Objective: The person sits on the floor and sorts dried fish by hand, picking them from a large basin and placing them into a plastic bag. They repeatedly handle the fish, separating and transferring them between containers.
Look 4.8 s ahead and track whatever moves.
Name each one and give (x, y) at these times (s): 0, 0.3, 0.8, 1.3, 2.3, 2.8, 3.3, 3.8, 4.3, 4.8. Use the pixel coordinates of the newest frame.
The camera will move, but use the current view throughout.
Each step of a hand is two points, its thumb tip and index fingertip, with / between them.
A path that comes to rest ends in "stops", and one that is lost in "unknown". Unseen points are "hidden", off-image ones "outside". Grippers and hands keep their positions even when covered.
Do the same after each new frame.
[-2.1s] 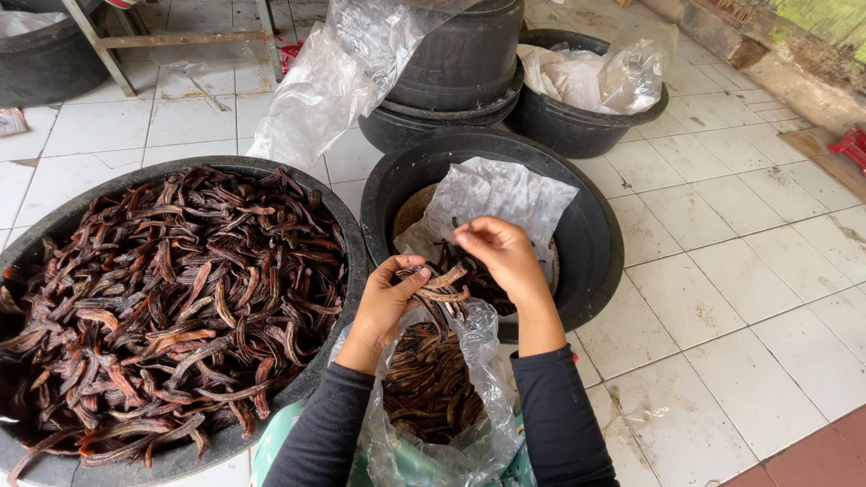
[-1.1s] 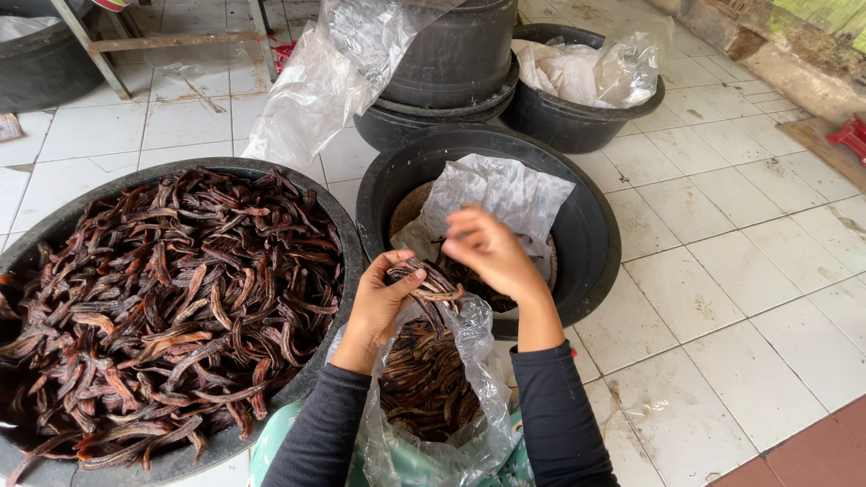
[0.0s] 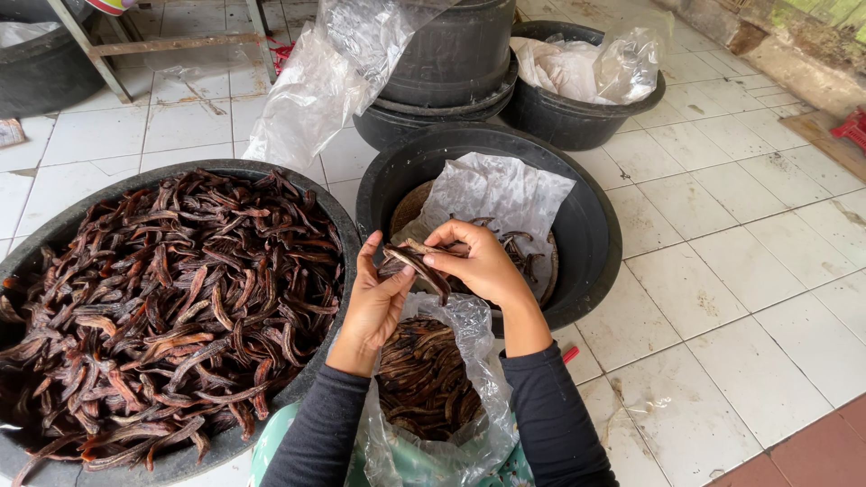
bunch of dried fish: (410, 268) (401, 260) (413, 275) (418, 287) (421, 285) (411, 283) (409, 291) hidden hidden hidden
dried fish strip: hidden hidden hidden hidden hidden (421, 266) (469, 170) hidden hidden hidden
left hand: (405, 269)/(384, 234) (396, 259)/(390, 239) (407, 267)/(399, 248) (423, 288)/(402, 247) (427, 287)/(405, 240) (407, 273)/(384, 237) (400, 268)/(387, 241) (403, 262)/(379, 239) (417, 371)/(420, 356) (420, 380)/(415, 353)
right hand: (427, 257)/(427, 247) (415, 258)/(418, 250) (484, 190)/(530, 157) (416, 277)/(418, 265) (445, 272)/(438, 258) (432, 274)/(432, 253) (460, 219)/(472, 192) (436, 269)/(438, 254) (467, 252)/(477, 225) (498, 271)/(506, 252)

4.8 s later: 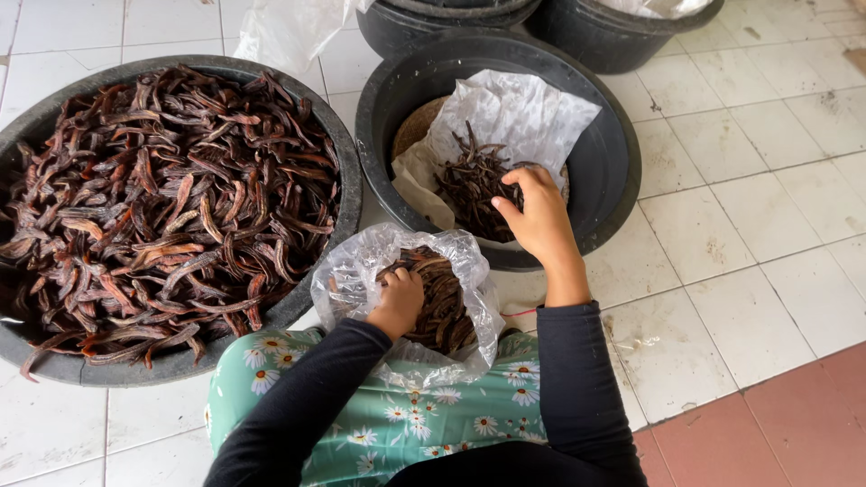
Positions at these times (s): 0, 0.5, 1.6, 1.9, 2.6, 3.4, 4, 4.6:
bunch of dried fish: hidden hidden hidden (421, 277) (416, 259) (429, 267) (632, 245) (642, 247)
dried fish strip: hidden hidden hidden hidden hidden (627, 208) (730, 273) (787, 278)
left hand: (410, 304)/(406, 278) (413, 319)/(409, 265) (402, 297)/(407, 272) (395, 287)/(407, 255) (403, 270)/(415, 232) (415, 278)/(434, 233) (632, 253)/(627, 236) (641, 250)/(639, 233)
right hand: (496, 200)/(508, 181) (490, 198)/(502, 179) (522, 175)/(530, 158) (484, 213)/(482, 192) (491, 286)/(489, 259) (656, 219)/(690, 181) (738, 289)/(755, 277) (784, 285)/(802, 281)

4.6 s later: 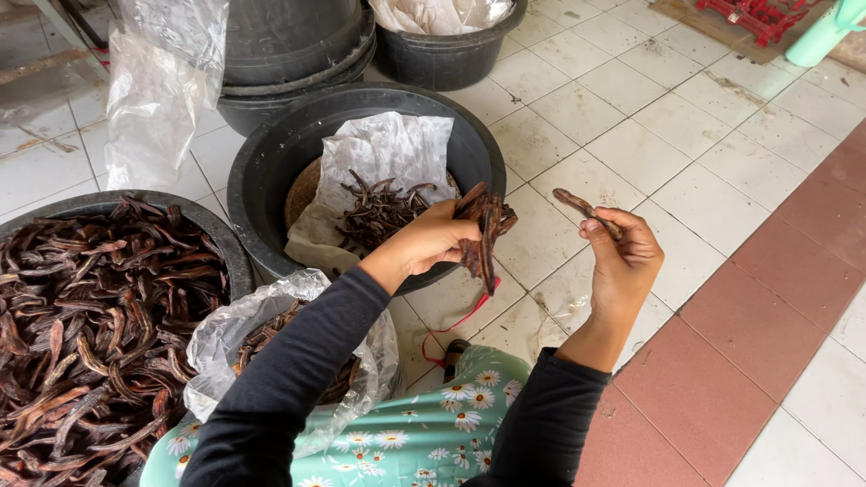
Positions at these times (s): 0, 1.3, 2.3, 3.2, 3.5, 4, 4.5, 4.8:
bunch of dried fish: (484, 230) (248, 272) (207, 263) (238, 261) (229, 259) (241, 256) (226, 261) (236, 266)
dried fish strip: (587, 212) (341, 237) (323, 258) hidden hidden hidden hidden hidden
dried fish strip: hidden hidden hidden (278, 276) (326, 213) hidden hidden hidden
left hand: (479, 233)/(481, 218) (232, 292)/(250, 252) (223, 268)/(207, 246) (261, 277)/(238, 249) (239, 271)/(231, 246) (243, 269)/(249, 250) (237, 270)/(238, 253) (243, 273)/(247, 259)
right hand: (589, 219)/(598, 211) (356, 234)/(351, 229) (337, 257)/(350, 251) (279, 295)/(277, 275) (333, 225)/(332, 211) (268, 274)/(267, 255) (298, 248)/(308, 194) (283, 266)/(274, 251)

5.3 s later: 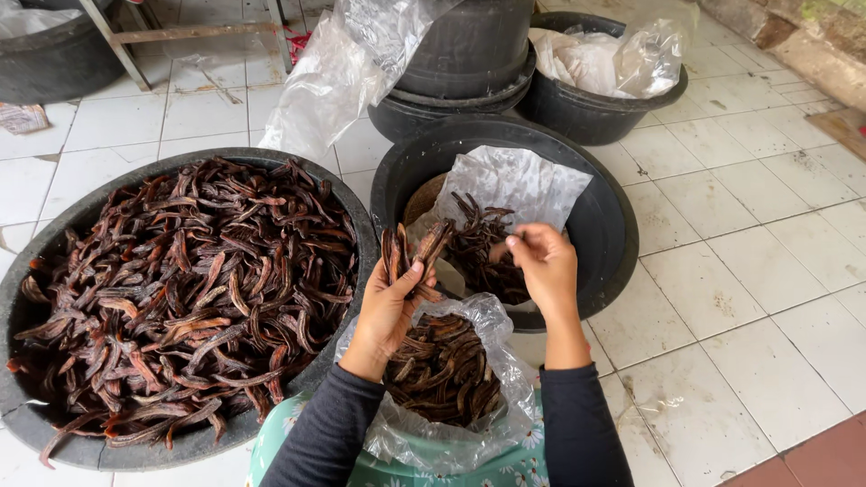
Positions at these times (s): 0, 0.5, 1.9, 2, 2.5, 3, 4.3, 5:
bunch of dried fish: (409, 257) (425, 259) (427, 279) (432, 279) (410, 272) (402, 266) (445, 302) hidden
left hand: (416, 264)/(415, 254) (431, 273)/(427, 253) (426, 275)/(444, 265) (430, 278)/(450, 270) (408, 265)/(424, 246) (402, 261)/(423, 249) (466, 315)/(465, 292) (456, 403)/(443, 332)
right hand: (508, 238)/(513, 230) (486, 248)/(490, 241) (484, 249)/(486, 219) (476, 254)/(470, 228) (490, 245)/(501, 214) (487, 258)/(482, 258) (467, 281)/(459, 265) (532, 242)/(550, 211)

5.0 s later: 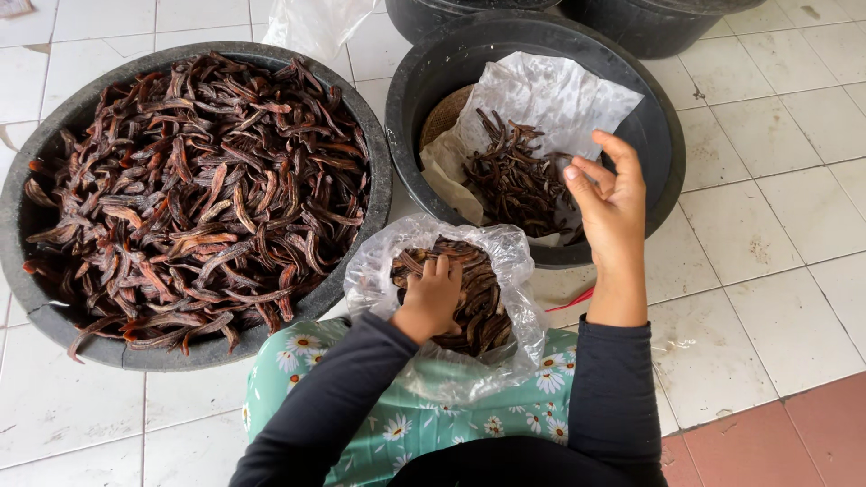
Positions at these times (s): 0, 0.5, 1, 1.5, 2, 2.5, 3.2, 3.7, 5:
bunch of dried fish: hidden hidden hidden (441, 261) (423, 232) (420, 199) (406, 197) (413, 194) (428, 205)
dried fish strip: hidden hidden hidden hidden hidden hidden (449, 236) (549, 194) hidden
left hand: (460, 335)/(453, 263) (450, 326)/(431, 276) (445, 314)/(433, 290) (447, 264)/(437, 250) (385, 207)/(411, 210) (380, 200)/(408, 193) (370, 192)/(399, 186) (376, 190)/(402, 182) (427, 201)/(421, 185)
right hand: (567, 173)/(595, 137) (564, 185)/(576, 158) (560, 203)/(565, 178) (520, 243)/(517, 218) (460, 253)/(467, 217) (435, 242)/(459, 214) (464, 233)/(465, 222) (556, 181)/(566, 175) (484, 213)/(493, 181)

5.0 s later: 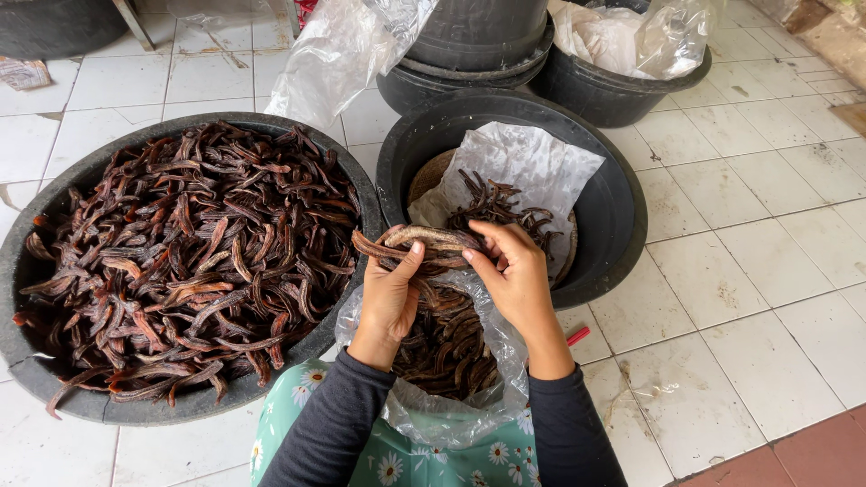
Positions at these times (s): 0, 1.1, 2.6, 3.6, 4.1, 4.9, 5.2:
bunch of dried fish: (417, 248) (423, 261) (423, 260) (424, 262) (425, 267) (423, 268) (432, 275)
dried fish strip: hidden hidden (461, 244) (451, 250) (521, 198) hidden hidden
dried fish strip: hidden hidden hidden hidden hidden (456, 268) (456, 225)
left hand: (415, 245)/(410, 231) (421, 251)/(409, 235) (434, 255)/(425, 236) (433, 255)/(426, 237) (425, 251)/(418, 235) (437, 258)/(435, 240) (447, 272)/(437, 242)
right hand: (467, 253)/(473, 225) (491, 225)/(493, 195) (487, 237)/(479, 232) (471, 252)/(469, 248) (519, 207)/(525, 189) (447, 283)/(443, 264) (481, 244)/(481, 235)

